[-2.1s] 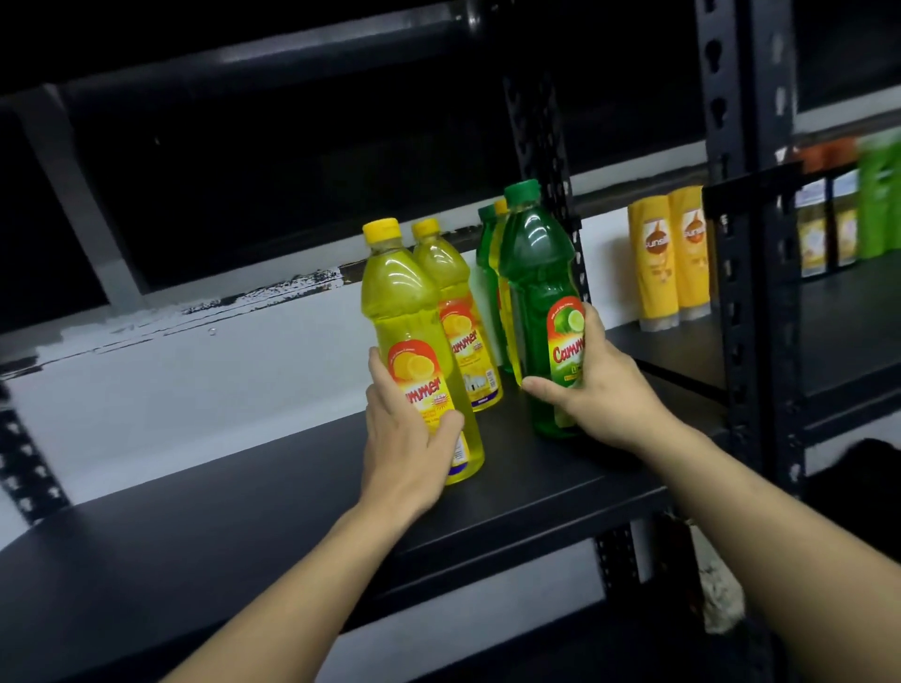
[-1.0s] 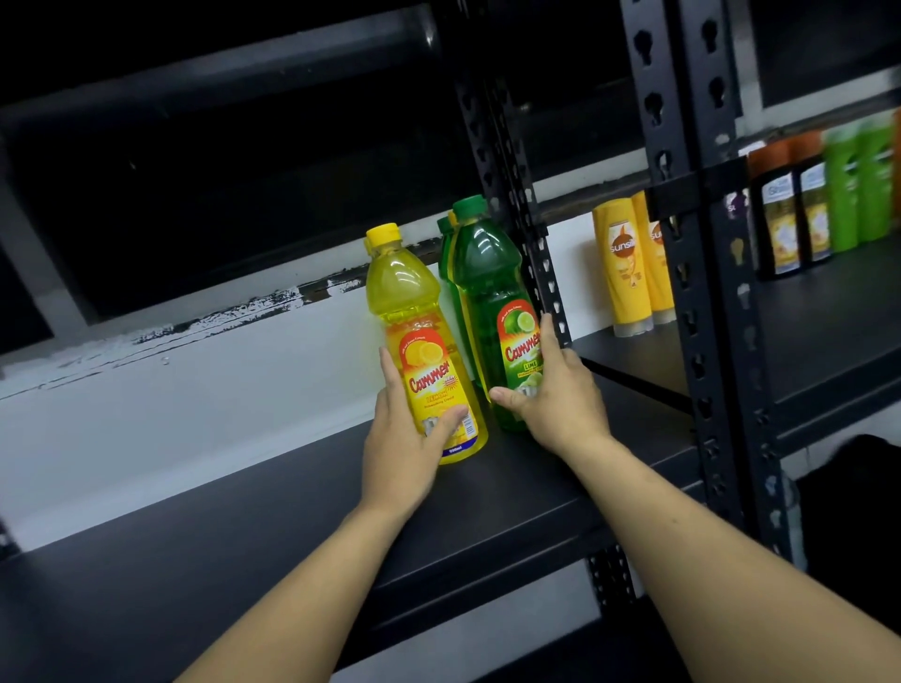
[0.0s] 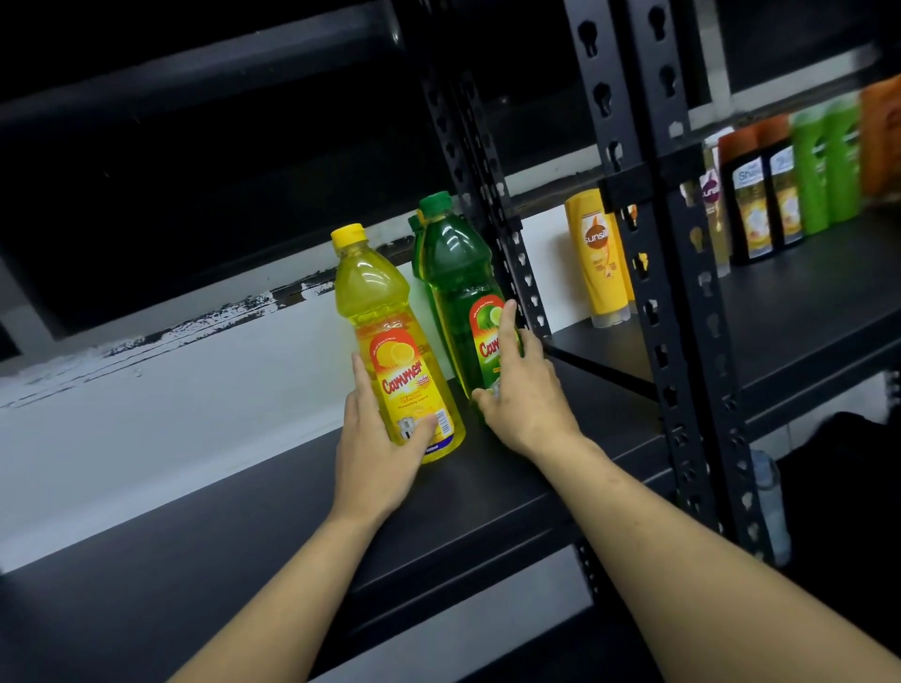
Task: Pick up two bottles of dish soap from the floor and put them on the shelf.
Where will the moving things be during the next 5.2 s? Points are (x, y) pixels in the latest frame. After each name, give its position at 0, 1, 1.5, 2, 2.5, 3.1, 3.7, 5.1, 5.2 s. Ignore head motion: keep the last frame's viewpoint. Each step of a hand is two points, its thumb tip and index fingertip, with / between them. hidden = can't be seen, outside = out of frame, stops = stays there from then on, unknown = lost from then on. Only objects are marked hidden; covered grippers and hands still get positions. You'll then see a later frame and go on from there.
left hand: (434, 413)/(356, 352) outside/(243, 657) outside outside outside outside outside outside outside
right hand: (478, 386)/(514, 298) outside/(334, 649) outside outside outside outside outside outside outside

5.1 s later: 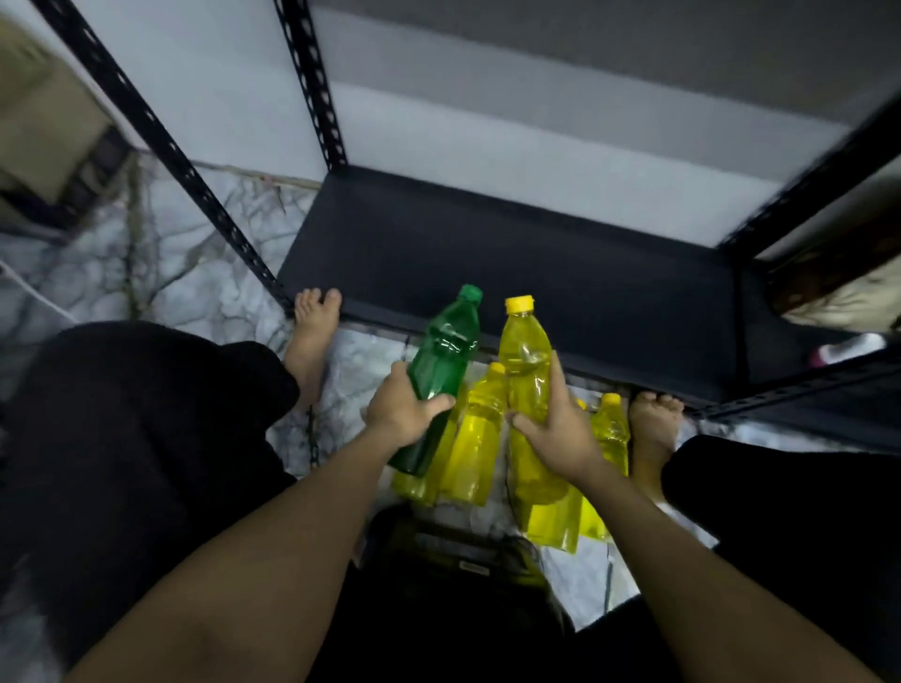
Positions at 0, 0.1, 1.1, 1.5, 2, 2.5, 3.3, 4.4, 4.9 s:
green dish soap bottle: (436, 380) (450, 369) hidden hidden hidden hidden outside hidden outside
left hand: (455, 398)/(417, 378) (466, 388)/(429, 359) unknown
right hand: (508, 414)/(555, 349) (513, 402)/(568, 330) unknown

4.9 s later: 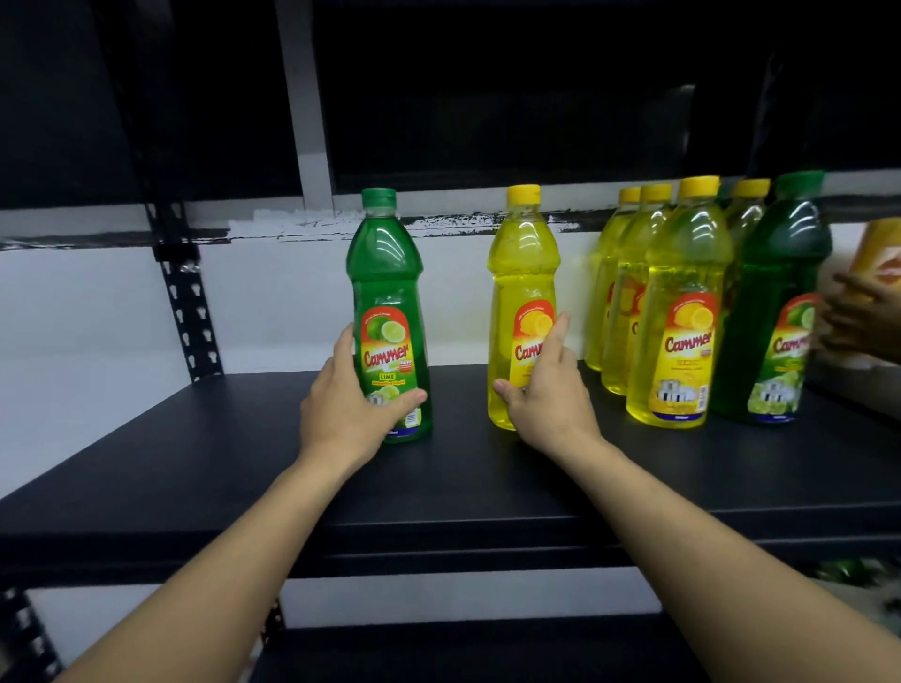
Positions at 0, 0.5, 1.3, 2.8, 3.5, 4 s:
green dish soap bottle: (387, 317) (432, 305) (467, 287) (468, 287) (469, 327) (469, 327)
yellow dish soap bottle: (522, 310) (545, 297) (549, 283) (546, 280) (557, 340) (557, 340)
left hand: (424, 391)/(357, 325) (464, 376)/(415, 322) (493, 352)/(446, 305) (491, 377)/(441, 312) (571, 482)/(544, 423) outside
right hand: (492, 379)/(567, 309) (521, 364)/(587, 302) (526, 347)/(585, 292) (536, 354)/(586, 297) (569, 473)/(580, 391) outside

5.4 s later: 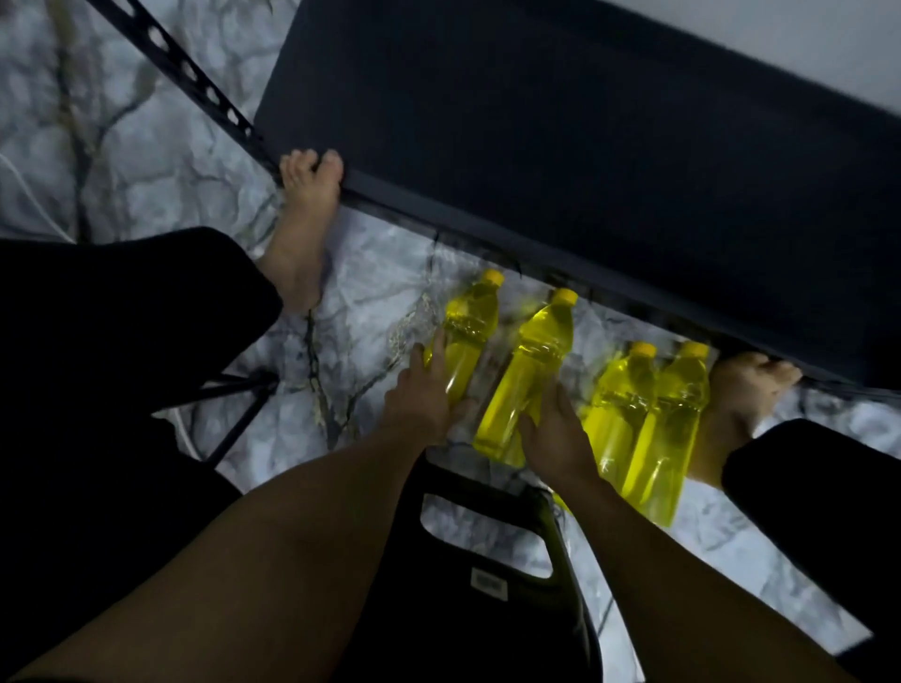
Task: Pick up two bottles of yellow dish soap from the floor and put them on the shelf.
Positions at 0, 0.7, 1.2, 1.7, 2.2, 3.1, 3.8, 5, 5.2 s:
yellow dish soap bottle: (459, 349) (459, 357) (458, 384) (580, 426) hidden hidden hidden hidden hidden
yellow dish soap bottle: (527, 377) (536, 387) (569, 420) (751, 549) hidden hidden hidden hidden hidden
left hand: (475, 402)/(437, 330) (467, 411)/(431, 350) (476, 424)/(422, 362) (570, 477)/(503, 341) unknown
right hand: (524, 415)/(553, 373) (501, 388)/(567, 383) (532, 428)/(596, 420) (631, 502)/(725, 468) unknown

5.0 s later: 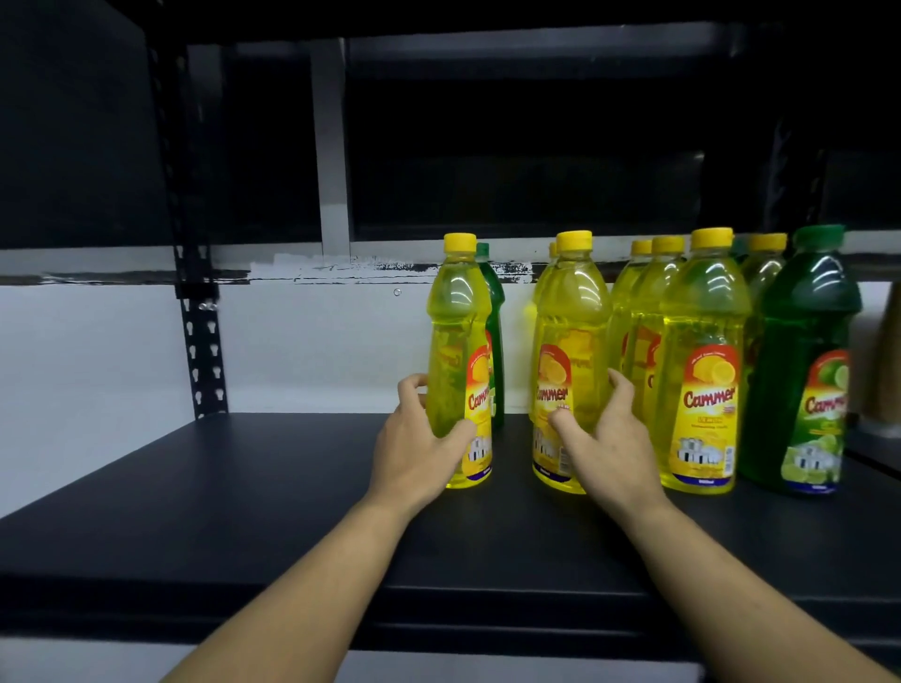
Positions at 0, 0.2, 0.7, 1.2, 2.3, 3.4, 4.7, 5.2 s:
yellow dish soap bottle: (570, 363) (569, 362) (565, 360) (564, 359) (575, 349) stops
left hand: (472, 423)/(434, 382) (501, 424)/(436, 380) (478, 415)/(434, 383) (475, 419)/(425, 380) (487, 444)/(421, 353) (453, 399)/(433, 357) (460, 449)/(440, 451) (484, 486)/(463, 446)
right hand: (552, 407)/(610, 365) (534, 409)/(605, 375) (550, 401)/(597, 362) (559, 394)/(597, 365) (545, 412)/(617, 365) (449, 452)/(484, 380) (465, 429)/(499, 379) (488, 509)/(507, 433)

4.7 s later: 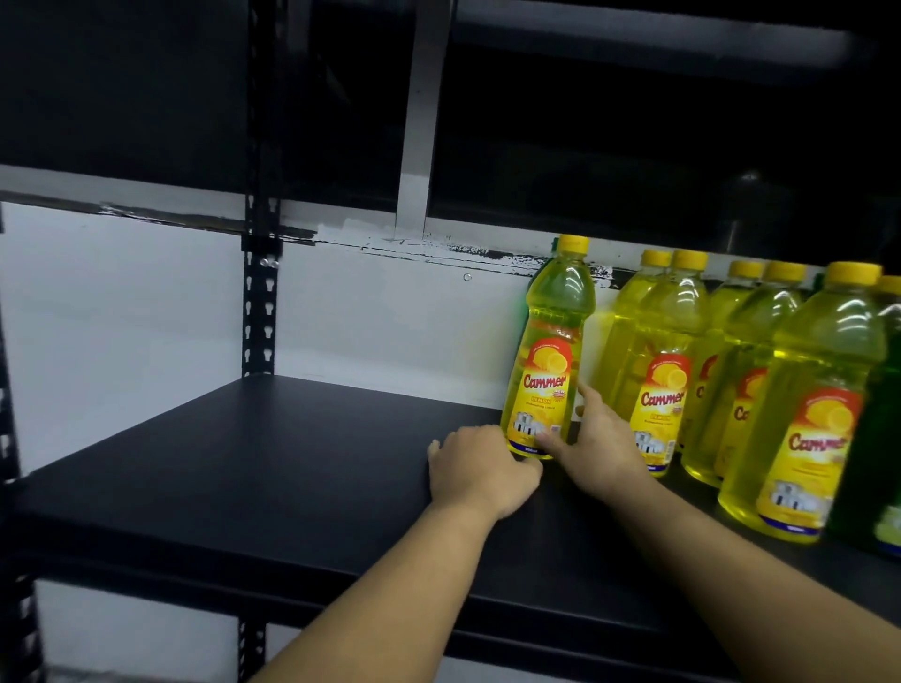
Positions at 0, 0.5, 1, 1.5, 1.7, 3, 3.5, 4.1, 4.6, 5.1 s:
left hand: (533, 453)/(506, 450) (601, 508)/(569, 458) outside outside outside outside outside outside outside outside
right hand: (537, 432)/(576, 384) (601, 532)/(615, 451) outside outside outside outside outside outside outside outside

